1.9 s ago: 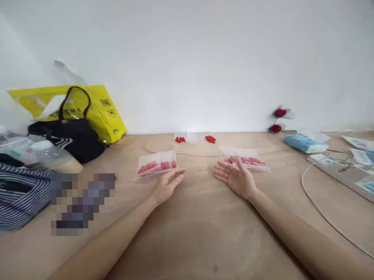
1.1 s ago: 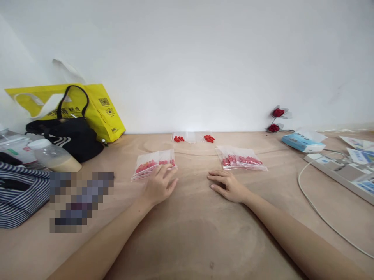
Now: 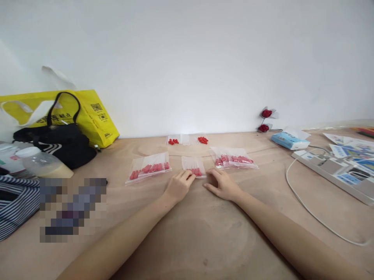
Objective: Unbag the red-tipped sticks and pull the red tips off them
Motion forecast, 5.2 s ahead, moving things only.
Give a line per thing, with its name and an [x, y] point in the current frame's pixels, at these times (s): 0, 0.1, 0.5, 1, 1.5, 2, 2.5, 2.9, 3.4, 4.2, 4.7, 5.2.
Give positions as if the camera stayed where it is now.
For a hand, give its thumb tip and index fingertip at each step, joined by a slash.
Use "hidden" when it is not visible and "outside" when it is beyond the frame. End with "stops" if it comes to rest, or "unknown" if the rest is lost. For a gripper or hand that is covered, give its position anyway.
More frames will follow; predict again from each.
clear zip bag: [193, 166] [194, 166] [191, 167] [191, 166] [191, 166] [191, 164] [191, 164] [193, 162] [195, 160] [193, 163] [196, 173] [187, 180]
left hand: [191, 178]/[194, 179] [192, 178]/[195, 179] [187, 178]/[188, 180] [187, 180]/[188, 182] [188, 179]/[188, 181] [188, 175]/[191, 176] [185, 175]/[184, 173] [194, 170]/[191, 175] [186, 171]/[189, 175] [186, 176]/[188, 181] [194, 183]/[198, 171] [185, 188]/[190, 176]
right hand: [205, 185]/[204, 174] [203, 183]/[205, 172] [198, 176]/[198, 179] [191, 179]/[192, 181] [192, 179]/[189, 180] [194, 174]/[193, 178] [193, 174]/[193, 178] [193, 173]/[191, 175] [192, 172]/[191, 175] [194, 169]/[193, 172] [211, 173]/[210, 175] [202, 181]/[198, 183]

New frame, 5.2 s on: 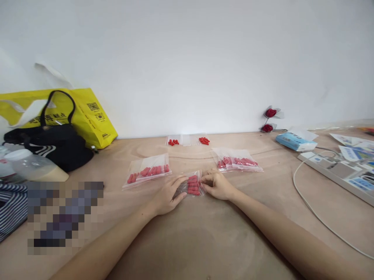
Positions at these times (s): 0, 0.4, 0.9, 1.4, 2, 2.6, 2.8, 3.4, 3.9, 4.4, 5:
bunch of red-tipped sticks: hidden hidden hidden hidden [196, 181] [216, 178] [225, 166] [204, 168] [203, 170] [203, 167] [203, 167]
left hand: [185, 193]/[191, 180] [185, 190]/[189, 180] [184, 190]/[188, 181] [184, 185]/[187, 178] [183, 186]/[186, 180] stops
right hand: [203, 186]/[199, 187] [198, 190]/[197, 186] [199, 193]/[195, 175] [196, 191]/[193, 183] [205, 186]/[201, 182] [220, 180]/[221, 177] [224, 167]/[225, 166] [204, 170]/[206, 170] [203, 172]/[202, 172] [203, 173]/[204, 171] [194, 181]/[194, 179]

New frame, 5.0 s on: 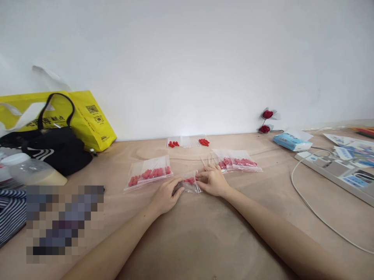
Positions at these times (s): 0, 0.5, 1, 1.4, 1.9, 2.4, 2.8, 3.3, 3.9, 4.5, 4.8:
clear zip bag: [187, 184] [187, 184] [187, 183] [188, 183] [188, 183] [188, 183] [189, 182] [185, 192] [126, 173] [124, 177] [124, 177]
clear zip bag: [161, 166] [161, 166] [161, 166] [161, 166] [161, 166] [161, 166] [161, 166] [161, 166] [161, 166] [173, 171] [186, 178]
bunch of red-tipped sticks: [188, 181] [193, 183] [214, 164] [217, 162] [208, 165] [211, 162] [216, 169] stops
left hand: [183, 187]/[185, 181] [183, 188]/[187, 182] [183, 188]/[186, 182] [183, 188]/[186, 182] [183, 188]/[187, 182] [183, 188]/[187, 182] [186, 192]/[189, 181] [182, 184]/[181, 172] [133, 166]/[131, 160] [179, 181]/[178, 183] [195, 190]/[193, 190]
right hand: [195, 182]/[195, 180] [194, 186]/[197, 182] [214, 166]/[216, 164] [218, 164]/[215, 164] [205, 166]/[202, 164] [204, 171]/[206, 172] [198, 180]/[201, 183] [201, 179]/[203, 182] [208, 191]/[206, 189] [207, 192]/[207, 193] [206, 191]/[206, 192]

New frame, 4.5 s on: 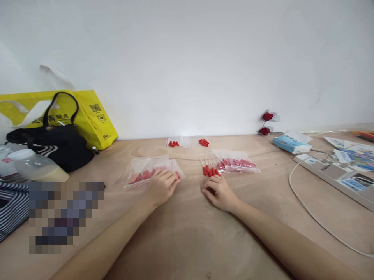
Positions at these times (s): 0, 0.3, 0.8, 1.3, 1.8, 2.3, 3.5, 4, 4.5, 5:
clear zip bag: [172, 170] [184, 176] [185, 176] [188, 174] [188, 172] [188, 172] [189, 172] [192, 182] [192, 190] [187, 190]
left hand: [178, 180]/[177, 182] [193, 189]/[192, 189] [184, 190]/[186, 191] [186, 189]/[187, 190] [190, 187]/[193, 186] [188, 185]/[189, 188] [185, 182]/[188, 184] [189, 192]/[192, 189] [186, 198]/[189, 190] [181, 201]/[187, 187]
right hand: [204, 191]/[205, 192] [204, 191]/[204, 192] [198, 191]/[195, 182] [197, 188]/[193, 188] [197, 183]/[193, 187] [193, 185]/[189, 187] [190, 189]/[188, 193] [204, 195]/[203, 200] [206, 189]/[204, 190] [199, 190]/[197, 191]

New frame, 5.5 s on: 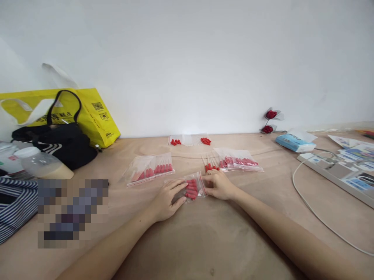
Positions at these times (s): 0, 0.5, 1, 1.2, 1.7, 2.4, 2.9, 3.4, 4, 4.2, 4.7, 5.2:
bunch of red-tipped sticks: hidden hidden [196, 183] [197, 182] [205, 182] [236, 164] [218, 163] [214, 167] stops
bunch of red-tipped sticks: hidden hidden hidden hidden [188, 193] [189, 192] [188, 192] [188, 191] [189, 191] [189, 191] [190, 191] [194, 187]
left hand: [184, 198]/[189, 185] [184, 197]/[190, 183] [184, 197]/[191, 181] [184, 197]/[190, 180] [184, 197]/[189, 182] [183, 197]/[188, 184] [183, 197]/[188, 183] [183, 197]/[188, 184] [184, 197]/[188, 184] [184, 197]/[188, 184] [186, 191]/[189, 181] [185, 193]/[190, 180]
right hand: [201, 192]/[198, 182] [192, 192]/[192, 188] [195, 192]/[195, 189] [194, 191]/[196, 187] [205, 189]/[207, 181] [230, 167]/[229, 164] [217, 164]/[215, 161] [211, 170]/[211, 165] [211, 187]/[206, 188] [205, 186]/[204, 187] [195, 198]/[191, 189] [198, 192]/[195, 190]

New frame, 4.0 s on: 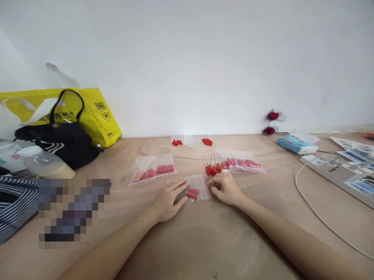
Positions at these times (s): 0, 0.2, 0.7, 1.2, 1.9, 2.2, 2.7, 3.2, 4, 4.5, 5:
clear zip bag: [193, 188] [193, 187] [190, 188] [191, 187] [191, 187] [191, 188] [191, 188] [192, 184] [174, 199] [133, 166] [120, 178]
bunch of red-tipped sticks: [191, 192] [191, 192] [192, 191] [197, 188] [200, 190] [199, 191] [201, 189] [229, 164] [205, 169] stops
left hand: [185, 198]/[190, 184] [185, 198]/[190, 184] [187, 191]/[191, 182] [187, 194]/[191, 181] [187, 195]/[191, 181] [187, 194]/[191, 182] [187, 196]/[191, 183] [186, 195]/[188, 182] [170, 192]/[171, 191] [133, 166]/[134, 162] [146, 168]/[146, 163]
right hand: [213, 188]/[207, 189] [207, 187]/[206, 188] [197, 199]/[193, 190] [200, 193]/[197, 191] [206, 194]/[203, 194] [202, 199]/[200, 195] [204, 193]/[198, 191] [230, 166]/[229, 163] [198, 174]/[199, 174] [198, 176]/[199, 176] [182, 178]/[183, 177]

